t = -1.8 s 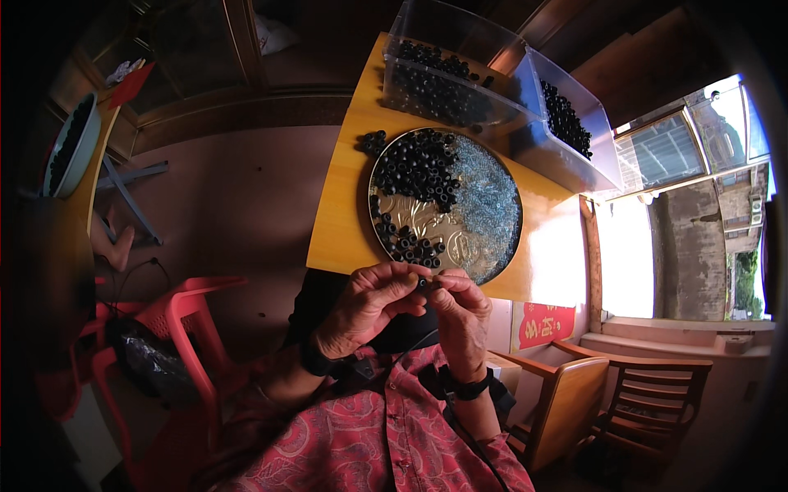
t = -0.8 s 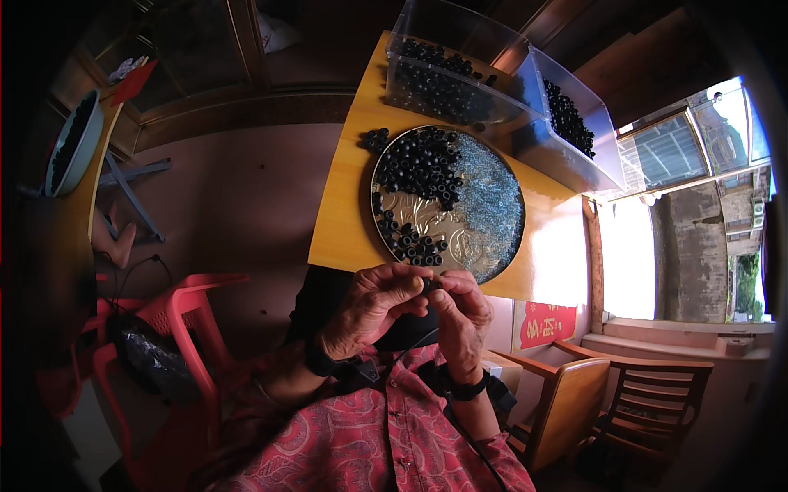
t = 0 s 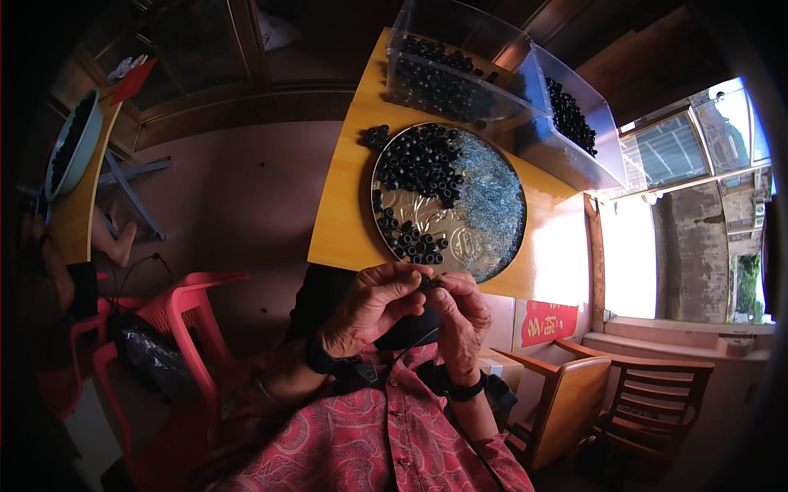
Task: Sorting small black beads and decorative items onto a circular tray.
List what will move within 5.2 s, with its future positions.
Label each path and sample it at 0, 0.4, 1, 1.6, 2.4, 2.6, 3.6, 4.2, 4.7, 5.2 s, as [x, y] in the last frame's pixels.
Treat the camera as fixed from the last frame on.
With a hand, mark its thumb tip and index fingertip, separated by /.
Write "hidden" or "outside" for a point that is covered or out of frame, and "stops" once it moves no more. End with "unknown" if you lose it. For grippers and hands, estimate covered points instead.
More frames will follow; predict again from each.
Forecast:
black ring-shaped bead: [427, 284] [426, 285] [425, 286] [425, 286] [423, 289] [421, 288] [417, 290] [414, 297] stops
left hand: [413, 275]/[427, 271] [413, 276]/[428, 271] [411, 278]/[425, 273] [411, 278]/[426, 272] [409, 282]/[424, 274] [409, 284]/[423, 277] [410, 287]/[422, 281] [408, 294]/[418, 283] [410, 301]/[417, 294] [401, 297]/[418, 291]
right hand: [435, 294]/[441, 283] [434, 296]/[440, 283] [434, 296]/[439, 286] [432, 296]/[439, 285] [430, 301]/[439, 291] [427, 299]/[435, 290] [423, 301]/[432, 287] [412, 315]/[421, 296] [406, 319]/[416, 302] [401, 304]/[408, 280]

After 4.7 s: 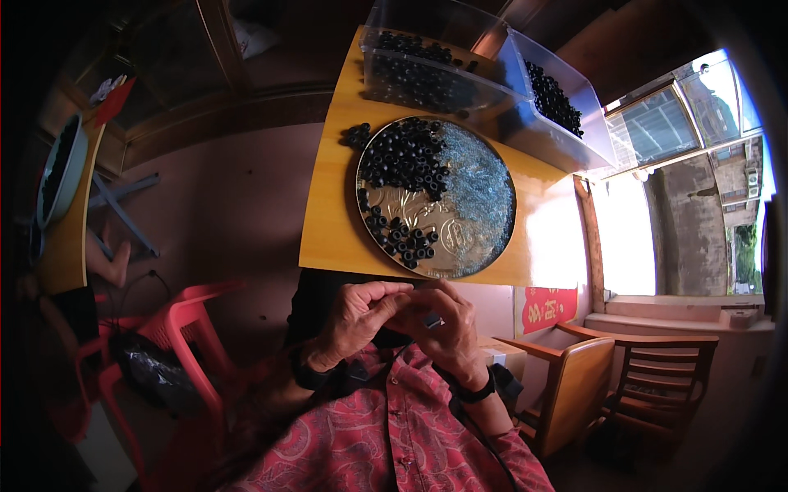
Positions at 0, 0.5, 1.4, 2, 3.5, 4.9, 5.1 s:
black ring-shaped bead: [405, 295] [402, 296] [397, 295] [408, 290] [426, 296] hidden hidden
left hand: [405, 297]/[412, 290] [395, 294]/[412, 287] [379, 285]/[410, 274] [391, 277]/[419, 272] [429, 307]/[433, 283] [440, 99]/[439, 103] [440, 35]/[437, 44]
right hand: [402, 316]/[410, 299] [396, 301]/[401, 277] [393, 323]/[405, 272] [419, 297]/[416, 269] [431, 302]/[433, 292] [447, 291]/[444, 291] [446, 291]/[444, 287]

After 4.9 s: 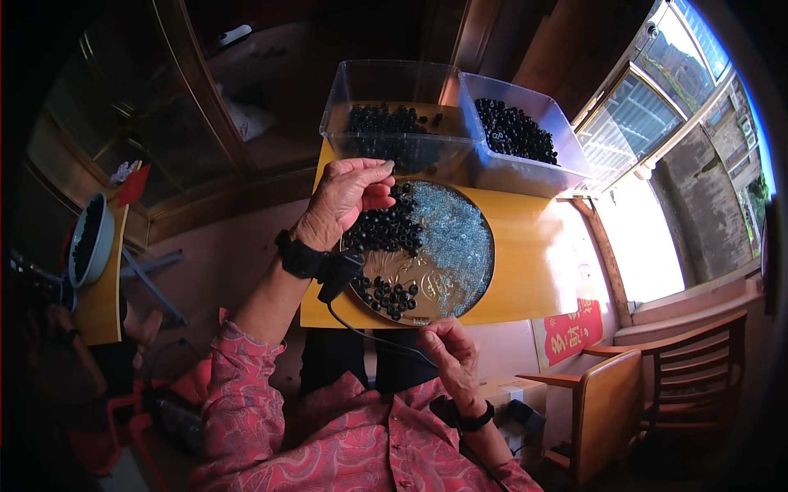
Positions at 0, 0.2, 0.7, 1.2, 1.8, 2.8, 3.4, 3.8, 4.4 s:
black ring-shaped bead: hidden hidden hidden hidden [358, 288] [360, 308] [362, 312] [367, 313] [373, 320]
left hand: [386, 166]/[390, 169] [375, 108]/[378, 115] [354, 246]/[355, 238] [365, 257]/[363, 250] [348, 284]/[362, 279] [350, 308]/[361, 297] [350, 311]/[363, 299] [354, 311]/[371, 303] [362, 317]/[376, 310]
right hand: [426, 335]/[424, 336] [426, 335]/[424, 332] [416, 333]/[417, 330] [420, 333]/[422, 331] [417, 310]/[415, 302] [411, 269]/[411, 256] [428, 264]/[424, 257] [443, 286]/[441, 280] [440, 304]/[443, 297]

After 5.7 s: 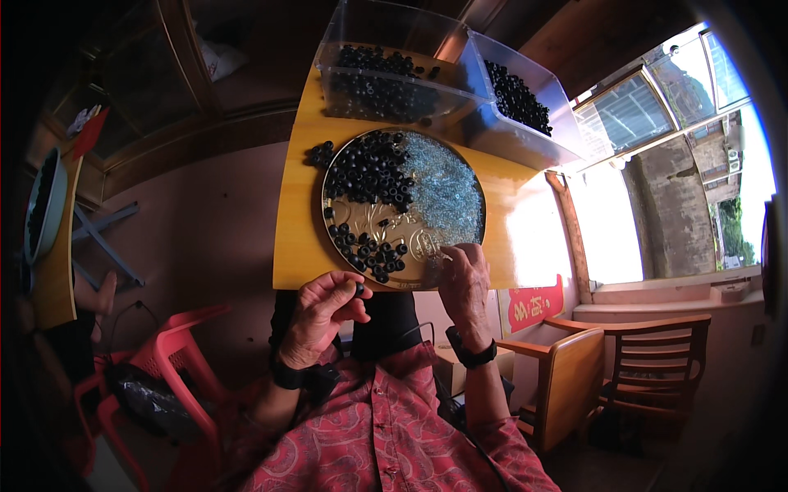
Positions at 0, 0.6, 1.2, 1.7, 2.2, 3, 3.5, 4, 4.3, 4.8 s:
small black cylindrical piece: [383, 223] [383, 223] [383, 223] [383, 223] [383, 223] [383, 223] hidden hidden hidden [382, 270]
left hand: [347, 283]/[359, 279] [345, 284]/[358, 280] [358, 281]/[372, 273] [362, 283]/[374, 272] [366, 289]/[377, 281] [354, 284]/[368, 279] [346, 282]/[362, 276] [345, 281]/[360, 271] [357, 280]/[372, 266] [357, 283]/[373, 269]
right hand: [444, 263]/[443, 251] [431, 258]/[434, 253] [423, 272]/[426, 269] [392, 300]/[388, 289] [389, 305]/[382, 296] [375, 291]/[380, 287] [399, 233]/[397, 220] [394, 241]/[392, 232] [384, 276]/[385, 265] [386, 282]/[384, 267]

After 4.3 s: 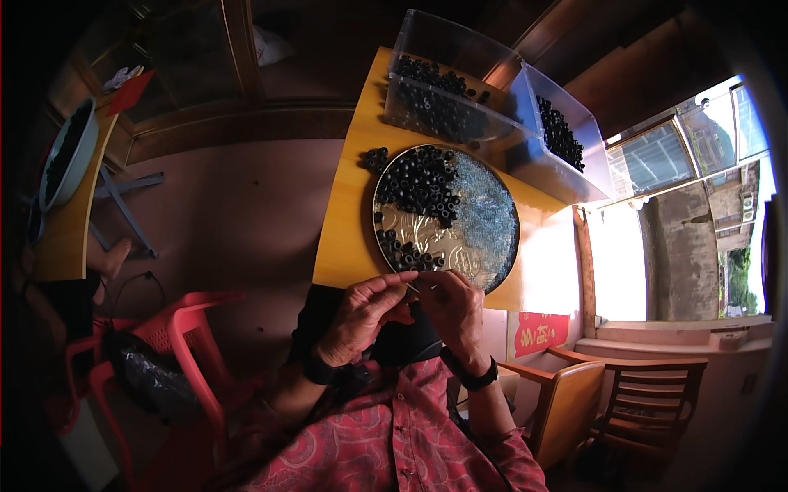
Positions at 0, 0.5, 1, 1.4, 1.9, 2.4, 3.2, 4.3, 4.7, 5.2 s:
left hand: [401, 286]/[414, 275] [401, 289]/[416, 277] [402, 286]/[419, 280] [405, 287]/[421, 280] [406, 290]/[421, 280] [406, 296]/[417, 286] [406, 300]/[415, 290] [404, 308]/[407, 296] [409, 310]/[414, 299] [405, 305]/[415, 299]
right hand: [424, 286]/[426, 276] [426, 291]/[426, 277] [430, 300]/[433, 285] [424, 304]/[430, 288] [423, 305]/[428, 289] [423, 308]/[428, 295] [425, 311]/[429, 300] [411, 321]/[413, 307] [408, 319]/[412, 310] [414, 313]/[422, 294]

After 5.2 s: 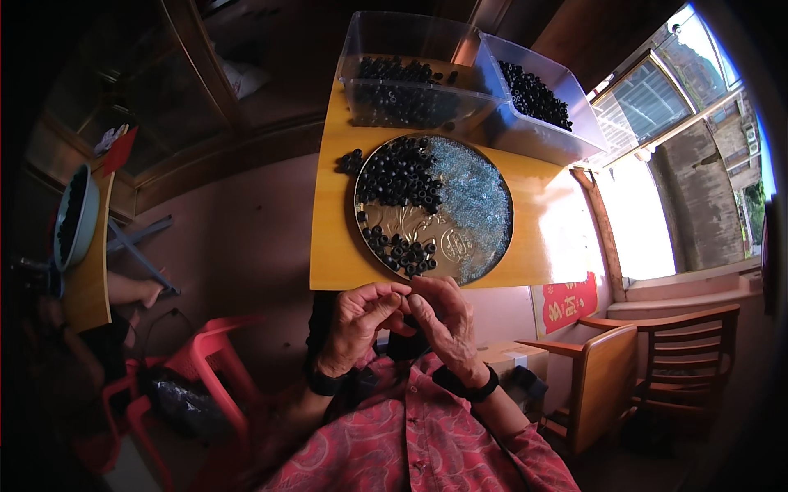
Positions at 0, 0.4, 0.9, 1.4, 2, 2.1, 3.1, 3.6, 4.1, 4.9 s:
black ring-shaped bead: hidden hidden hidden [389, 290] hidden hidden [404, 289] [399, 289] [429, 287] [426, 295]
left hand: [397, 296]/[408, 289] [387, 291]/[400, 286] [378, 294]/[394, 283] [373, 290]/[394, 271] [383, 295]/[395, 279] [384, 295]/[396, 279] [387, 288]/[400, 275] [384, 286]/[402, 273] [385, 284]/[401, 272] [402, 291]/[415, 275]
right hand: [409, 303]/[416, 283] [372, 324]/[388, 274] [369, 316]/[390, 264] [396, 314]/[410, 278] [399, 308]/[400, 292] [401, 307]/[400, 292] [413, 302]/[417, 288] [425, 299]/[420, 286] [433, 294]/[432, 279] [434, 303]/[432, 286]

